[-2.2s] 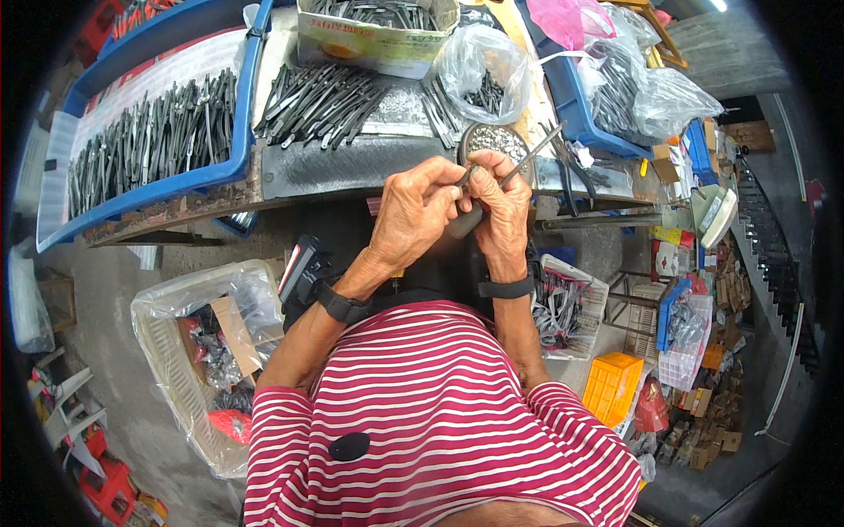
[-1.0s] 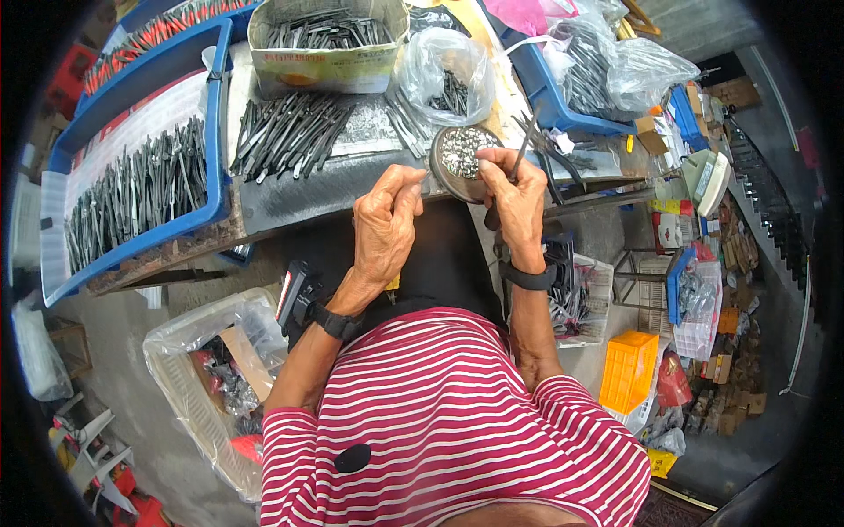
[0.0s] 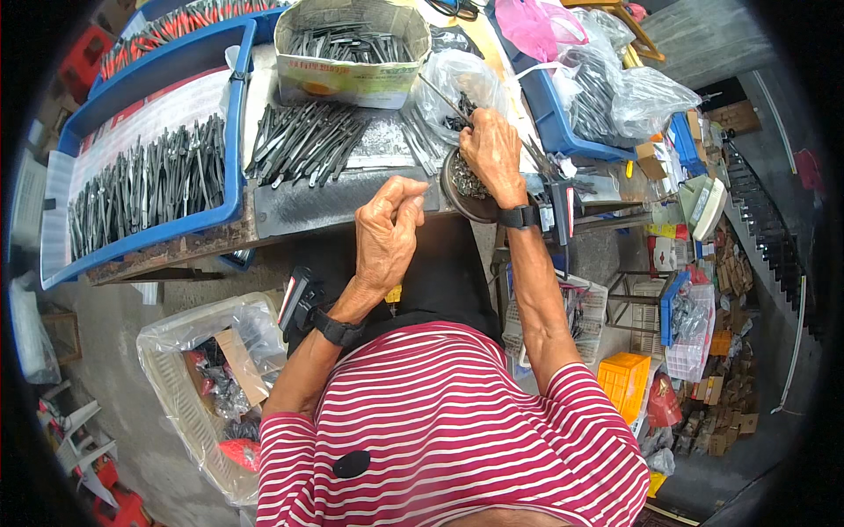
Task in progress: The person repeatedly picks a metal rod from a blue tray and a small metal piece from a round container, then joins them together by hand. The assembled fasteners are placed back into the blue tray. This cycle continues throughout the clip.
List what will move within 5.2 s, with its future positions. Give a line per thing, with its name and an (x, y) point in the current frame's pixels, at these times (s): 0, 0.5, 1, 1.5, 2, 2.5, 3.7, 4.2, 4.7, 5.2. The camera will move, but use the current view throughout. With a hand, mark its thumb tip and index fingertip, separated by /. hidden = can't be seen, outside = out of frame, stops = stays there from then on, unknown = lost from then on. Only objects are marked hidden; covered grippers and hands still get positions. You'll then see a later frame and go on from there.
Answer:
metal file with dark handle: (464, 117) (484, 125) (472, 171) (485, 183) (499, 184) (497, 183) (496, 194) (498, 192) (511, 167) (547, 130)
thin flat metal strip: (429, 187) (424, 180) (419, 173) (432, 183) (439, 196) (453, 192) (448, 198) (449, 193) (430, 178) (431, 180)
small black clip: hidden hidden (430, 193) (438, 189) (461, 189) (461, 187) (453, 196) (453, 190) (442, 164) (441, 171)
left hand: (418, 199)/(427, 190) (420, 188)/(424, 178) (417, 185)/(417, 173) (431, 198)/(427, 181) (435, 207)/(437, 192) (434, 212)/(445, 197) (428, 228)/(443, 202) (432, 206)/(439, 197) (425, 185)/(426, 179) (425, 187)/(426, 181)
right hand: (464, 128)/(475, 125) (466, 133)/(472, 137) (438, 198)/(438, 188) (445, 194)/(442, 185) (475, 176)/(465, 173) (476, 176)/(465, 177) (464, 184)/(460, 187) (466, 180)/(461, 184) (483, 154)/(469, 152) (512, 121)/(500, 106)

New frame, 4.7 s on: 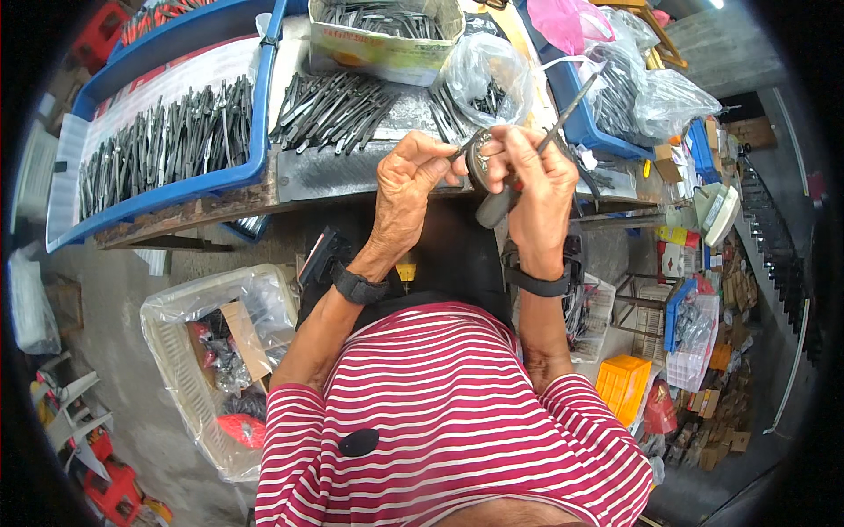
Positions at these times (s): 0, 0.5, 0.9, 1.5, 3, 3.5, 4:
metal file with dark handle: (541, 148) (582, 112) (636, 125) (547, 137) (522, 198) (535, 199) (547, 187)
thin flat metal strip: (459, 153) (459, 156) (461, 157) (454, 157) (483, 183) stops
left hand: (453, 160)/(455, 154) (452, 163)/(454, 156) (454, 164)/(455, 158) (453, 162)/(456, 158) (473, 194)/(474, 185) stops
right hand: (514, 132)/(500, 130) (548, 100)/(537, 85) (614, 114)/(608, 96) (576, 116)/(567, 110) (513, 202)/(521, 184) (515, 202)/(517, 197) (501, 188)/(501, 186)

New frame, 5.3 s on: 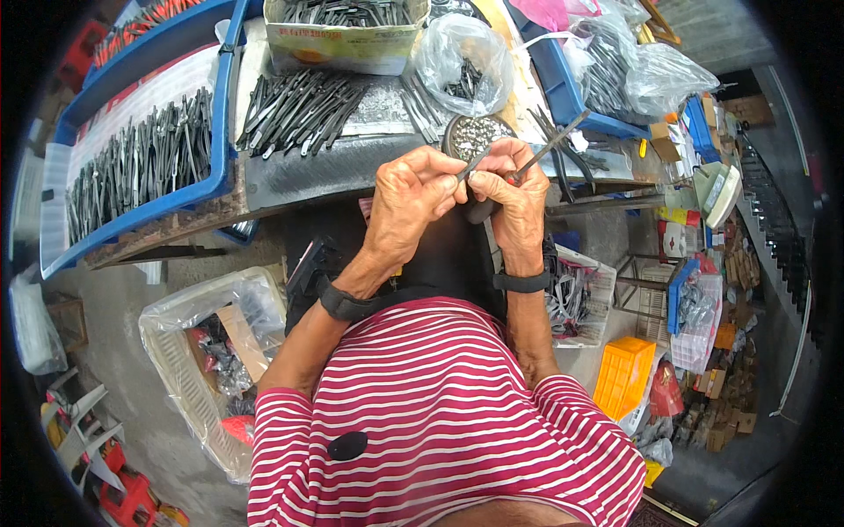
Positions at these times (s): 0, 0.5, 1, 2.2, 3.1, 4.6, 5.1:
metal file with dark handle: (525, 167) (517, 156) (515, 158) (518, 163) (500, 164) (497, 132) (503, 132)
thin flat metal strip: (470, 166) (459, 153) (462, 147) (478, 140) (456, 145) hidden hidden
left hand: (456, 181)/(463, 171) (447, 163)/(457, 156) (449, 156)/(458, 150) (469, 155)/(476, 146) (446, 158)/(454, 154) (316, 104)/(325, 90) (398, 122)/(412, 118)
right hand: (473, 174)/(490, 148) (465, 155)/(477, 128) (470, 149)/(477, 133) (485, 143)/(483, 133) (460, 151)/(461, 150) (475, 131)/(473, 133) (482, 136)/(479, 136)

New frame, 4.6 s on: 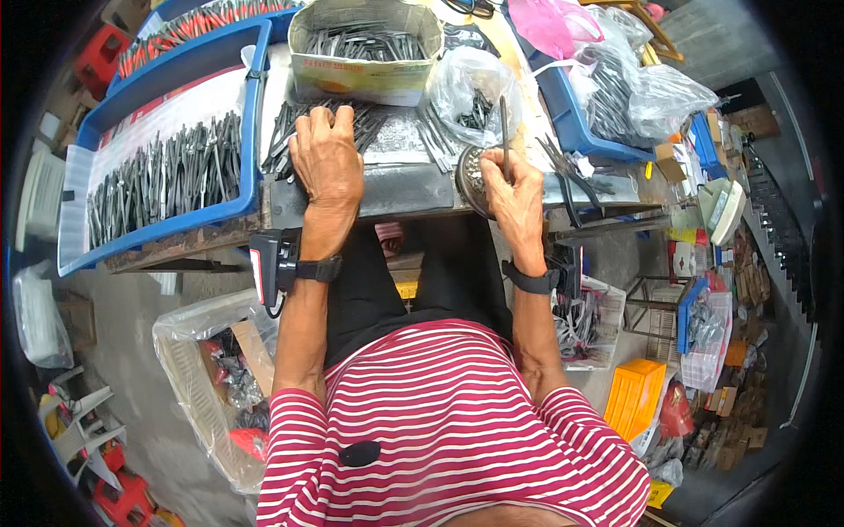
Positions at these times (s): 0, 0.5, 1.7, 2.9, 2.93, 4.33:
metal file with dark handle: (506, 161) (512, 161) (496, 207) (493, 226) (493, 226) (520, 215)
thin flat metal strip: hidden hidden (444, 157) (437, 171) (437, 172) (465, 207)
left hand: (337, 132)/(346, 119) (414, 151)/(427, 148) (429, 154)/(443, 145) (432, 195)/(435, 187) (433, 196)/(435, 186) (456, 227)/(462, 211)
right hand: (486, 161)/(484, 162) (493, 165)/(490, 165) (491, 208)/(498, 190) (493, 230)/(496, 203) (493, 230)/(496, 204) (501, 213)/(503, 208)

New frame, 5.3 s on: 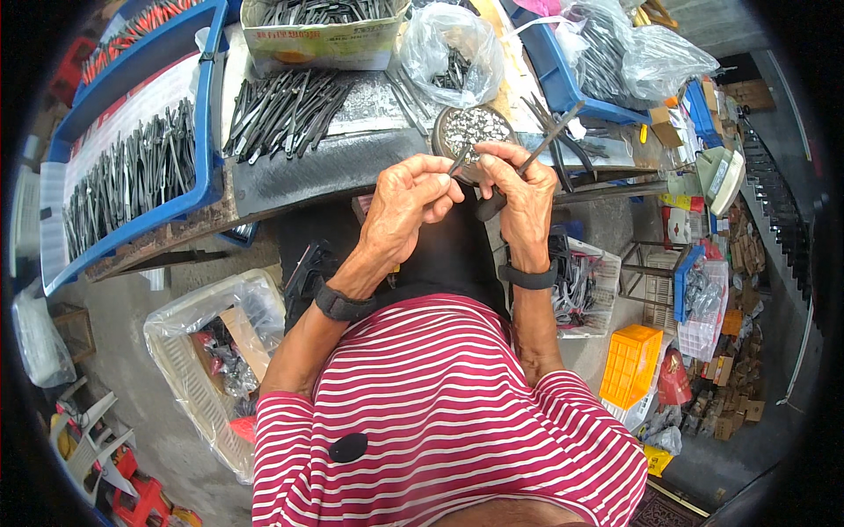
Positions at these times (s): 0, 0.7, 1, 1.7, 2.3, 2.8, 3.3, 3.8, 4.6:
metal file with dark handle: (526, 165) (520, 166) (518, 166) (521, 169) (515, 169) (516, 171) (519, 171) (525, 183) (505, 182)
thin flat metal strip: (458, 162) (459, 169) (458, 169) (461, 175) (455, 177) (456, 177) (460, 176) (471, 193) (454, 185)
left hand: (448, 176)/(455, 169) (447, 180)/(453, 173) (449, 182)/(454, 175) (453, 189)/(460, 186) (444, 191)/(449, 189) (444, 193)/(448, 193) (448, 191)/(454, 190) (463, 203)/(460, 195) (444, 189)/(455, 179)
right hand: (486, 160)/(480, 149) (477, 166)/(475, 143) (477, 165)/(475, 143) (480, 168)/(483, 145) (473, 172)/(478, 147) (473, 172)/(476, 149) (472, 171)/(473, 158) (482, 190)/(485, 185) (468, 181)/(459, 176)

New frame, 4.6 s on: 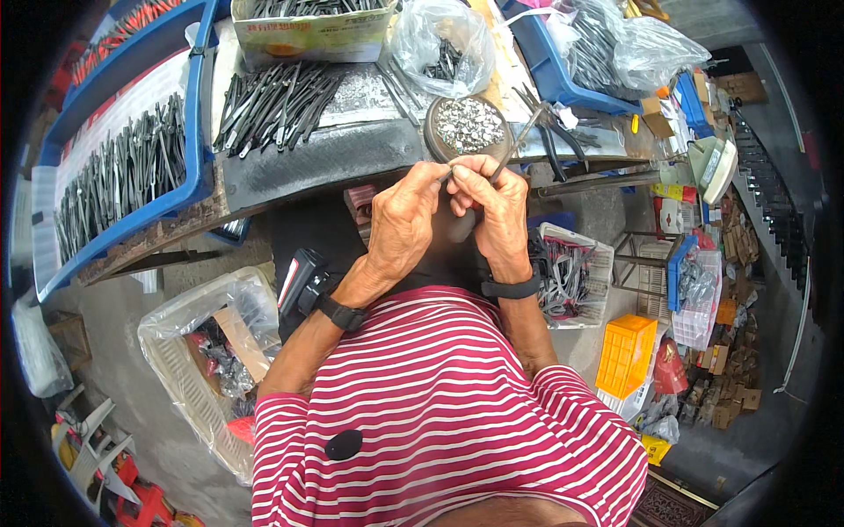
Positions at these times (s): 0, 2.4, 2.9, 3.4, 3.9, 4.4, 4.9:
metal file with dark handle: (498, 171) (545, 181) (541, 179) (535, 180) (509, 181) (508, 179) (514, 171)
thin flat metal strip: (447, 175) (467, 179) (465, 177) (453, 185) (448, 185) (444, 178) (438, 177)
right hand: (462, 170)/(452, 166) (506, 161)/(507, 172) (505, 156)/(505, 168) (495, 159)/(495, 172) (464, 175)/(464, 182) (474, 174)/(469, 181) (487, 169)/(491, 150)

